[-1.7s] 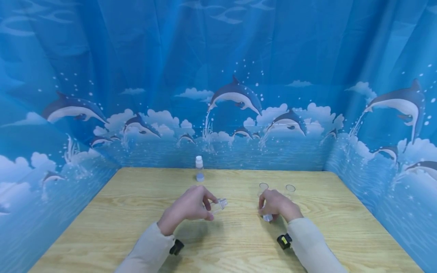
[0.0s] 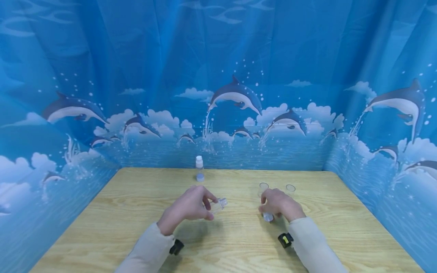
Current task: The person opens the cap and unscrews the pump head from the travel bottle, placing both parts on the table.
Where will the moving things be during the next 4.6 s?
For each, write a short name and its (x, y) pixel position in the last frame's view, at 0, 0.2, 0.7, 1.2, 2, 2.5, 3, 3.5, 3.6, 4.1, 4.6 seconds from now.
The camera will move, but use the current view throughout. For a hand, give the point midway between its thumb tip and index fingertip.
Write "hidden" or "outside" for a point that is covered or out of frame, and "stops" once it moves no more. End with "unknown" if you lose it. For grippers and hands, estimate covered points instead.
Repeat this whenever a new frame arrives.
clear travel bottle body: (216, 208) (214, 206) (201, 190) (179, 183) (171, 196) (171, 201) stops
left hand: (215, 212) (214, 210) (202, 194) (179, 188) (170, 200) (169, 203) (169, 203) (169, 204) (169, 204) (170, 205) (176, 197)

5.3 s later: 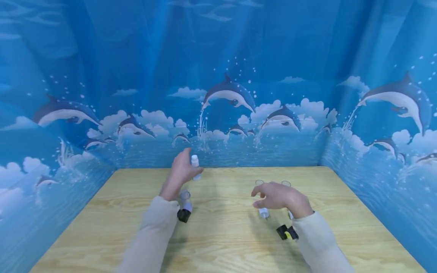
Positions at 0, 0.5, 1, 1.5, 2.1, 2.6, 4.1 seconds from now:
clear travel bottle body: (197, 174) (196, 172) (196, 170) (197, 170) (215, 173) (222, 184) (218, 211)
clear plastic cap: (195, 159) (195, 159) (194, 158) (196, 158) (216, 160) (226, 166) (232, 196)
white pump head: (195, 162) (195, 162) (195, 161) (196, 162) (216, 163) (226, 169) (229, 200)
left hand: (195, 158) (194, 162) (195, 167) (197, 171) (215, 176) (224, 186) (217, 217)

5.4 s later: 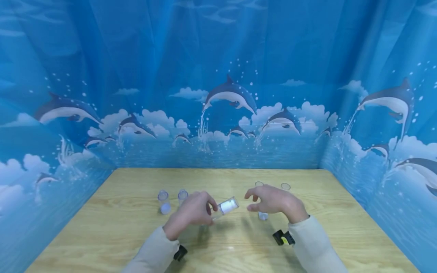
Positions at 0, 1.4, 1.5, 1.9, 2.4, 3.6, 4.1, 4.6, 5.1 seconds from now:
clear plastic cap: (231, 204) (234, 209) (234, 210) (233, 210) (233, 211) (235, 203) (238, 205) (242, 204) (240, 195)
right hand: (245, 206) (225, 214) (225, 215) (224, 216) (224, 217) (230, 206) (235, 208) (240, 207) (241, 198)

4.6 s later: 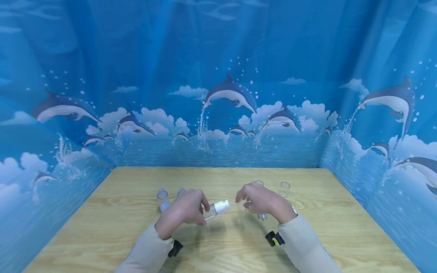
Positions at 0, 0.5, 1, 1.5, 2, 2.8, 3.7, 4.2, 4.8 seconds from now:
clear plastic cap: (242, 203) (239, 194) (237, 188) (236, 186) (236, 186) (236, 189) (235, 191) hidden hidden
right hand: (240, 206) (241, 197) (240, 191) (238, 189) (237, 189) (234, 192) (234, 192) (232, 188) (228, 187)

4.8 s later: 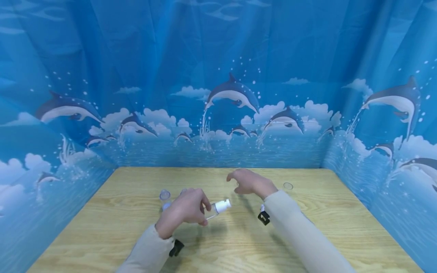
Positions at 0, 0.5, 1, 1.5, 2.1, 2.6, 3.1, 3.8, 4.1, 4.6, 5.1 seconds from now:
right hand: (231, 187) (233, 195) (236, 202) (234, 204) (235, 206) (232, 207) (228, 212) (223, 214) (222, 215) stops

